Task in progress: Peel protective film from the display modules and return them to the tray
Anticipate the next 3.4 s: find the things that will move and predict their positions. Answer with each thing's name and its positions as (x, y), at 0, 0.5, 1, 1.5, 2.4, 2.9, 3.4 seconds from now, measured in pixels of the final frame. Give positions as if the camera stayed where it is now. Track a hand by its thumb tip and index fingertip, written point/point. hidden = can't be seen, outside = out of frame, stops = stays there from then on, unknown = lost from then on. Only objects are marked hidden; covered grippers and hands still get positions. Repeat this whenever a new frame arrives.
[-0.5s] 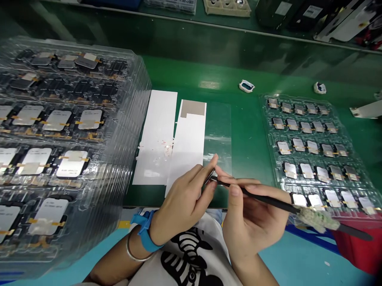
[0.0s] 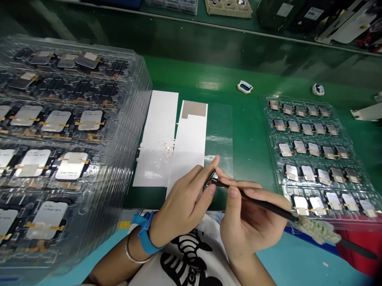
black tweezers with wrapped handle: (285, 214) (286, 224) (285, 225) (281, 213) (277, 209) (281, 219) (281, 220)
right hand: (229, 189)/(249, 194) (225, 195)/(250, 199) (225, 196)/(250, 201) (231, 192)/(248, 198) (231, 189)/(249, 195) (226, 194)/(248, 198) (225, 194)/(247, 198)

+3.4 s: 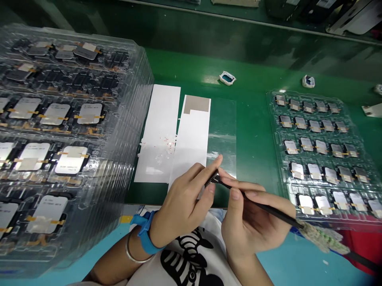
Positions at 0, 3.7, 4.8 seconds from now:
black tweezers with wrapped handle: (289, 220) (269, 162) (276, 182)
display module with flex cable: (211, 177) (46, 79) (46, 79)
display module with flex cable: (20, 72) (168, 228) (222, 188)
right hand: (229, 191)/(253, 196) (241, 156)/(254, 156) (243, 180)/(250, 179)

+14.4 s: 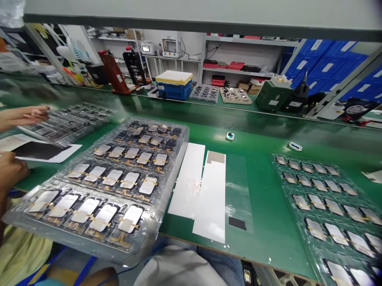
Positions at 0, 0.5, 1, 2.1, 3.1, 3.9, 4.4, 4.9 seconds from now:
black tweezers with wrapped handle: hidden hidden (277, 222) (267, 242) (289, 235) (296, 235) (294, 243) (285, 240)
display module with flex cable: (137, 130) (137, 130) (138, 133) (231, 219) (239, 232) (239, 218) (229, 216) (227, 214)

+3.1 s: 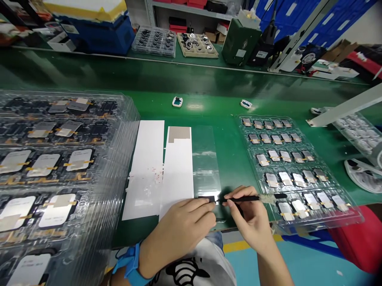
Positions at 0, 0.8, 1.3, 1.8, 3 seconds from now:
black tweezers with wrapped handle: (254, 198) (261, 203) (261, 226) (251, 223) (251, 228)
display module with flex cable: (209, 208) (207, 199) (196, 201) stops
left hand: (212, 220)/(213, 221) (201, 204)/(207, 202) (198, 201)/(209, 182) (197, 203)/(206, 179) (196, 203)/(206, 180)
right hand: (231, 199)/(232, 199) (241, 202)/(246, 200) (225, 211)/(236, 216) (216, 209)/(224, 213) (213, 211)/(222, 217)

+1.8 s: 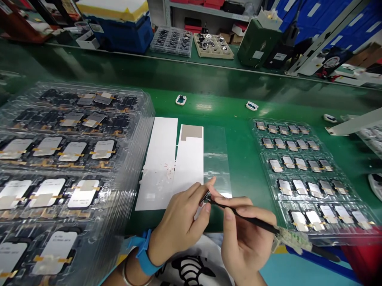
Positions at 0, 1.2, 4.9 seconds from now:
black tweezers with wrapped handle: (269, 227) (269, 233) (271, 193)
display module with flex cable: (205, 199) (206, 199) (46, 118)
right hand: (229, 210)/(241, 215) (227, 211)/(238, 219) (241, 187)/(249, 187)

